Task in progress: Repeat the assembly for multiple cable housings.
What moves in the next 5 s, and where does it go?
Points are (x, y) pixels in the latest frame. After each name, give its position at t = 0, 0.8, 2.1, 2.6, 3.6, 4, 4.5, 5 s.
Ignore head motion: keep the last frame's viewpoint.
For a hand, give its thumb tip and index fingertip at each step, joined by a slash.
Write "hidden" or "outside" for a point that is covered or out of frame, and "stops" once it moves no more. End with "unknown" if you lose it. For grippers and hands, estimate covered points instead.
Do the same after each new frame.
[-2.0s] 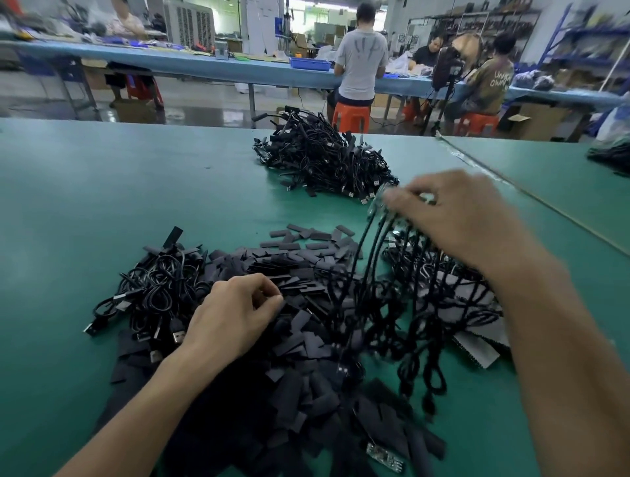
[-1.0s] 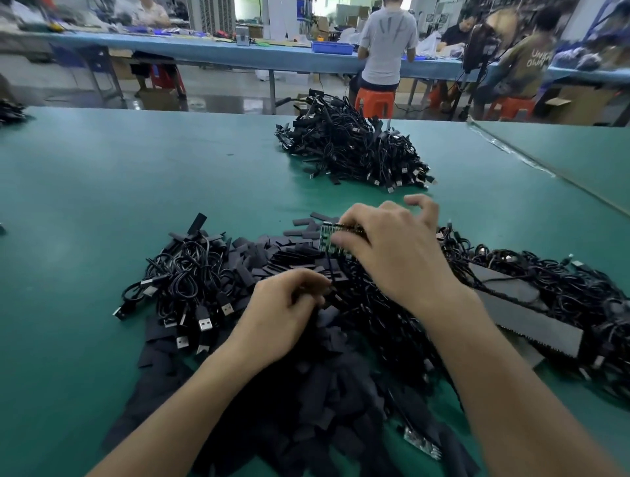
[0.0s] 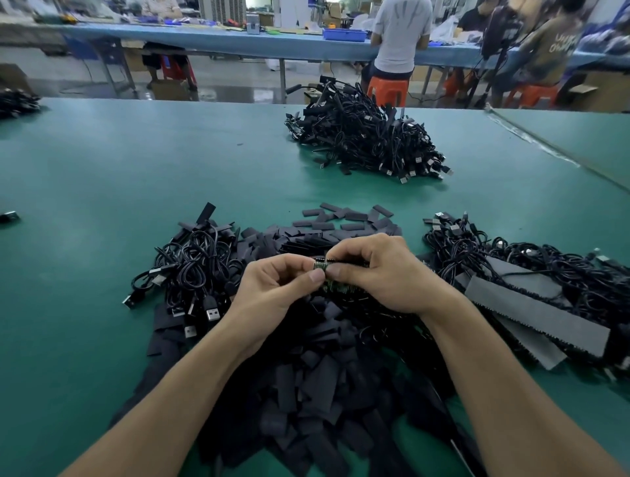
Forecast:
green circuit board panel with attached black cables: (341, 279) (492, 246) (478, 239) stops
black USB cable with small green board: hidden (196, 202) (306, 269) (297, 262) (308, 270) (303, 263) (301, 260) (304, 267)
flat black sleeve: hidden hidden (337, 266) (320, 275) (332, 270) (334, 278) (326, 282) (326, 276)
left hand: (325, 274)/(324, 273) (208, 186)/(217, 182) (299, 268)/(303, 266) (312, 276)/(306, 264) (296, 269)/(305, 268) (292, 264)/(299, 263) (291, 262)/(297, 259) (313, 276)/(307, 265)
right hand: (321, 268)/(322, 273) (412, 244)/(380, 221) (329, 274)/(336, 268) (314, 292)/(318, 270) (322, 282)/(325, 262) (321, 286)/(325, 275) (316, 290)/(330, 293) (318, 288)/(318, 272)

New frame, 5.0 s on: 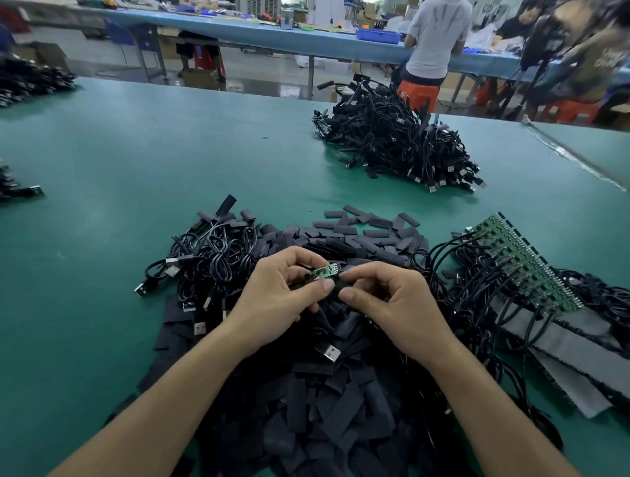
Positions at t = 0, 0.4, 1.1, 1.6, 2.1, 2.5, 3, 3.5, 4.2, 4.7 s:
black USB cable with small green board: (324, 272) (323, 261) (327, 278) (328, 286) stops
left hand: (332, 283)/(328, 270) (320, 267)/(329, 267) (315, 274)/(325, 273) (319, 278)/(329, 279) (323, 276)/(319, 279) (321, 278)/(317, 274) (323, 281)/(323, 276) (326, 285)/(325, 279) stops
right hand: (337, 297)/(339, 279) (344, 290)/(345, 270) (343, 293)/(345, 272) (341, 298)/(340, 280) (340, 294)/(337, 275) (345, 287)/(343, 270) (343, 291)/(347, 271) (341, 292)/(345, 275) (333, 298)/(338, 270) (346, 286)/(352, 259)

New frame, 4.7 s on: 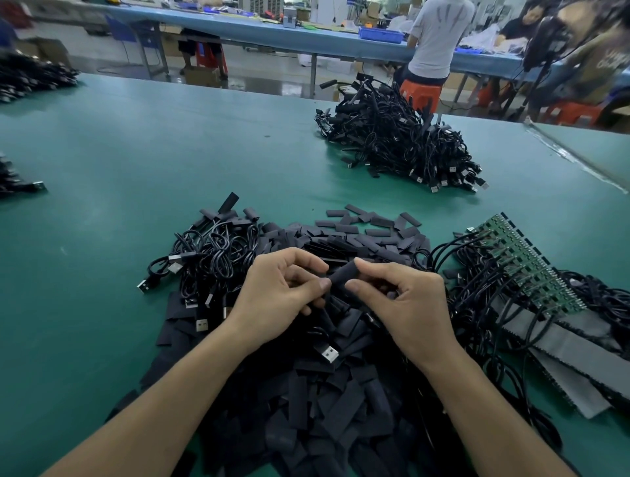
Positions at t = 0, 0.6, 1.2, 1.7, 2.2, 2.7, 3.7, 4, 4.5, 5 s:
green circuit board panel with attached black cables: (530, 265) (530, 265) (496, 242) (383, 272) (373, 284) (373, 305) (489, 264) stops
black USB cable with small green board: (330, 281) (340, 255) (237, 246) hidden hidden hidden hidden hidden hidden hidden
black USB cable with small green board: hidden hidden hidden hidden hidden hidden (316, 231) (328, 270) (323, 258) (322, 268)
flat black sleeve: (344, 274) (387, 244) hidden hidden hidden hidden hidden hidden hidden hidden
left hand: (327, 285)/(324, 274) (333, 262)/(325, 275) (247, 223)/(235, 210) (371, 284)/(366, 268) (369, 297)/(356, 295) (360, 296)/(353, 301) (312, 231)/(325, 229) (324, 267)/(337, 268) (315, 259)/(331, 255) (328, 266)/(330, 265)
right hand: (349, 284)/(355, 258) (393, 253)/(404, 248) (488, 259)/(500, 214) (377, 271)/(381, 277) (361, 282)/(359, 291) (355, 288)/(355, 300) (345, 294)/(339, 265) (342, 295)/(342, 265) (365, 275)/(353, 278) (356, 283)/(372, 278)

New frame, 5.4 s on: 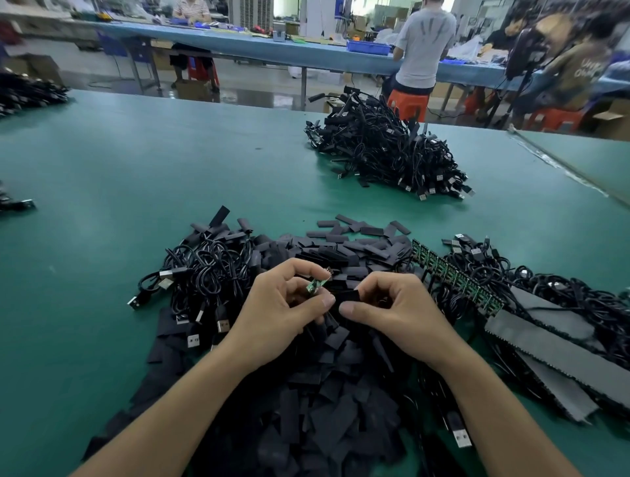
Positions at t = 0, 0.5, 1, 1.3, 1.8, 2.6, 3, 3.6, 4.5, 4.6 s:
black USB cable with small green board: (315, 286) (317, 287) (332, 284) (324, 275) (316, 268) (315, 272) (319, 281) (320, 282) (331, 282) (332, 283)
flat black sleeve: (348, 296) (350, 306) (360, 284) (380, 291) (363, 303) (338, 286) (341, 297) (349, 299) (364, 280) (365, 280)
left hand: (332, 298)/(327, 279) (330, 295)/(328, 278) (318, 285)/(321, 280) (316, 283)/(320, 275) (308, 278)/(312, 268) (325, 283)/(324, 272) (322, 291)/(322, 281) (325, 292)/(326, 282) (320, 287)/(324, 283) (322, 287)/(326, 283)
right hand: (337, 308)/(352, 305) (331, 316)/(325, 292) (347, 294)/(351, 276) (354, 288)/(354, 283) (342, 310)/(344, 296) (346, 287)/(340, 282) (328, 309)/(326, 280) (331, 305)/(327, 284) (354, 288)/(353, 273) (355, 290)/(353, 275)

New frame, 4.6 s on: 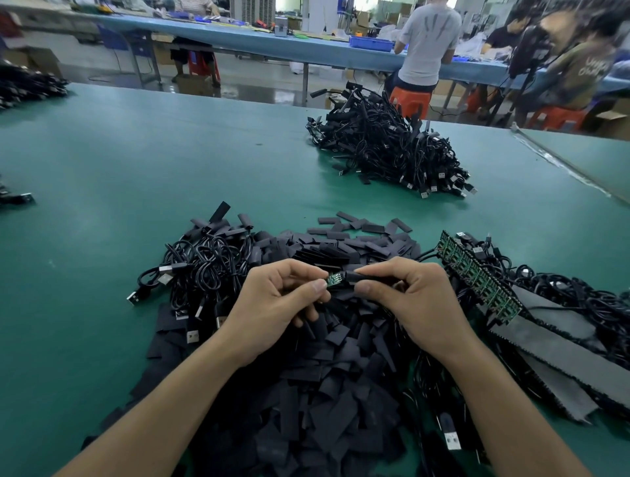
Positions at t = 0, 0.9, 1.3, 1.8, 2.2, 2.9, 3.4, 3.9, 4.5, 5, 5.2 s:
green circuit board panel with attached black cables: (479, 278) (479, 278) (479, 278) (479, 278) (479, 278) (479, 278) (479, 278) (479, 278) (456, 255) (380, 274) (360, 287)
black USB cable with small green board: (333, 280) (336, 292) (331, 288) (336, 282) (338, 285) (336, 290) (329, 279) (332, 273) (235, 243) (244, 242) (247, 232)
flat black sleeve: (366, 278) (363, 293) (356, 290) (366, 281) (370, 285) (362, 293) (345, 270) (348, 266) (244, 218) (254, 215) (254, 215)
left hand: (323, 284)/(327, 281) (322, 286)/(332, 286) (331, 291)/(330, 278) (329, 285)/(331, 283) (328, 289)/(331, 292) (327, 294)/(333, 297) (324, 281)/(329, 285) (331, 278)/(334, 271) (225, 219)/(220, 201) (256, 251)/(238, 219) (334, 270)/(332, 247)
right hand: (356, 288)/(354, 272) (354, 302)/(352, 284) (347, 299)/(342, 279) (351, 293)/(351, 267) (355, 295)/(353, 274) (345, 299)/(345, 280) (348, 277)/(357, 252) (363, 261)/(367, 258) (432, 263)/(456, 222) (371, 283)/(382, 278) (354, 295)/(358, 297)

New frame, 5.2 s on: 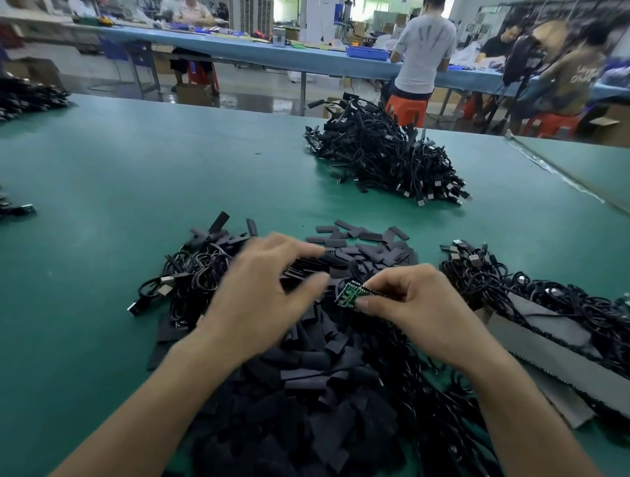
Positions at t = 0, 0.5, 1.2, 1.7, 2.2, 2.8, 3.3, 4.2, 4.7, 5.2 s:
green circuit board panel with attached black cables: (356, 296) (358, 302) (354, 329) (412, 306) hidden hidden hidden hidden hidden hidden
black USB cable with small green board: hidden hidden hidden (301, 265) (300, 228) (315, 262) (313, 265) (323, 262) (330, 283) (333, 302)
flat black sleeve: hidden hidden hidden hidden hidden (342, 320) (347, 286) (352, 285) (363, 281) (368, 293)
left hand: (332, 279)/(330, 256) (352, 306)/(344, 308) (350, 327)/(345, 324) (296, 244)/(304, 249) (296, 236)/(307, 208) (308, 264)/(323, 267) (309, 268)/(317, 257) (323, 275)/(324, 290) (329, 287)/(326, 310) (331, 302)/(311, 324)
right hand: (351, 303)/(355, 305) (344, 312)/(349, 313) (346, 330)/(346, 330) (389, 275)/(393, 272) (363, 305)/(347, 288) (336, 312)/(329, 303) (345, 288)/(354, 292) (339, 295)/(342, 273) (354, 287)/(353, 273) (355, 311)/(347, 282)

